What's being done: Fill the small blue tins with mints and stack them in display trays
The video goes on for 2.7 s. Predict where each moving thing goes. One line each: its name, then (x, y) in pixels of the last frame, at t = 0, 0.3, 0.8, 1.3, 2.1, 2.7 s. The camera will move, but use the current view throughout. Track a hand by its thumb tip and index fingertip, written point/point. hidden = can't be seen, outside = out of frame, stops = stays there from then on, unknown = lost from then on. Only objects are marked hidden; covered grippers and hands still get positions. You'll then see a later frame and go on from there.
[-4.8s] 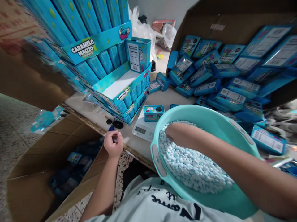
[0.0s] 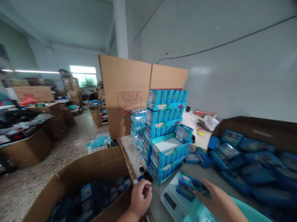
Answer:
small blue mint tin: (189, 187) (189, 185) (191, 194) (197, 175) (182, 131) (177, 135)
left hand: (149, 189)/(151, 186) (151, 186)/(151, 185) (172, 214)/(168, 185) (194, 194)/(189, 167) (167, 155)/(174, 151) (169, 156)/(172, 151)
right hand: (195, 188)/(193, 179) (196, 189)/(194, 178) (202, 199)/(192, 182) (194, 182)/(199, 155) (182, 130)/(183, 125) (177, 133)/(180, 129)

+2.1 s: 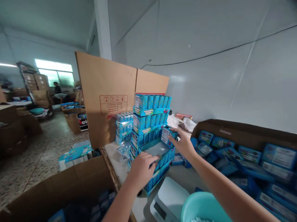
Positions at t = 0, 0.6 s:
small blue mint tin: (169, 136) (165, 141)

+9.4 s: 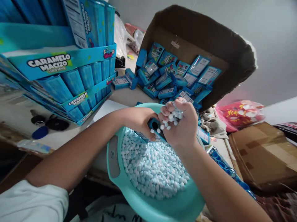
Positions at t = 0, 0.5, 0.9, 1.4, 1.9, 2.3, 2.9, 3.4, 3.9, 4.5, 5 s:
small blue mint tin: (154, 128) (153, 127) (154, 126) (159, 114) (158, 113) (157, 112) (156, 112) (156, 107) (156, 107) (156, 106) (157, 108)
handful of mints: (172, 117) (169, 114) (160, 121) hidden hidden hidden hidden hidden hidden hidden hidden
left hand: (155, 142)/(159, 132) (155, 140)/(160, 129) (156, 138)/(164, 127) (163, 123)/(166, 113) (161, 123)/(165, 110) (161, 122)/(165, 112) (162, 121)/(168, 112) (163, 114)/(163, 101) (164, 114)/(162, 100) (165, 114)/(162, 98) (165, 116)/(164, 102)
right hand: (174, 101)/(178, 107) (175, 101)/(176, 107) (172, 100)/(171, 114) (173, 100)/(167, 100) (163, 111)/(159, 115) (163, 111)/(162, 109) (156, 110)/(156, 110) (171, 105)/(168, 106) (139, 176)/(144, 184) (145, 131)/(150, 134) (128, 149)/(133, 148)

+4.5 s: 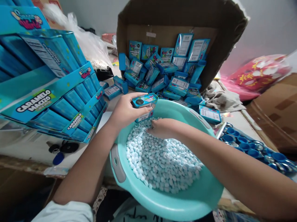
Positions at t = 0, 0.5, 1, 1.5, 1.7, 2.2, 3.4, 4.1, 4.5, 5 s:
small blue mint tin: (145, 104) (147, 106) (146, 106) (146, 104) (147, 105) (146, 105) (150, 124) (150, 125) (150, 125) (152, 116)
handful of mints: hidden hidden hidden hidden hidden hidden (151, 106) (149, 111) (146, 115) hidden
left hand: (154, 110)/(150, 95) (155, 112)/(152, 98) (155, 112)/(153, 99) (151, 111)/(151, 98) (150, 111)/(150, 98) (152, 112)/(152, 99) (152, 131)/(156, 124) (153, 132)/(156, 123) (153, 132)/(158, 119) (154, 124)/(157, 114)
right hand: (146, 130)/(153, 132) (129, 154)/(138, 150) (144, 151)/(142, 145) (144, 172)/(131, 140) (146, 157)/(134, 126) (142, 155)/(132, 130) (148, 97)/(152, 100) (147, 101)/(151, 103) (147, 103)/(150, 104) (154, 92)/(149, 96)

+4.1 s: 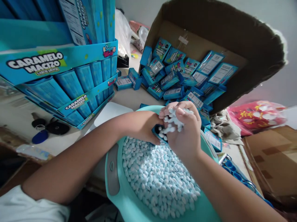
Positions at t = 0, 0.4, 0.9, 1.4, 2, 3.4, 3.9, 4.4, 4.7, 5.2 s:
small blue mint tin: (160, 134) (159, 133) (166, 125) (162, 115) (161, 115) (164, 112) (165, 114) (162, 121) (159, 130) (160, 131)
handful of mints: (174, 121) (168, 125) hidden hidden hidden hidden hidden hidden hidden hidden
handful of mints: hidden hidden hidden hidden hidden hidden hidden (204, 127) (179, 118) (170, 124)
left hand: (160, 143)/(167, 133) (161, 143)/(170, 130) (167, 136)/(172, 125) (170, 124)/(172, 112) (169, 125)/(170, 116) (169, 120)/(168, 106) (170, 124)/(171, 111) (167, 132)/(171, 123) (162, 143)/(167, 130) (162, 143)/(167, 128)
right hand: (176, 109)/(180, 113) (175, 112)/(178, 114) (190, 103)/(182, 104) (169, 111)/(167, 119) (170, 112)/(165, 110) (134, 192)/(128, 145) (137, 183)/(133, 161) (186, 130)/(190, 128) (175, 107)/(179, 109) (175, 106)/(173, 114)

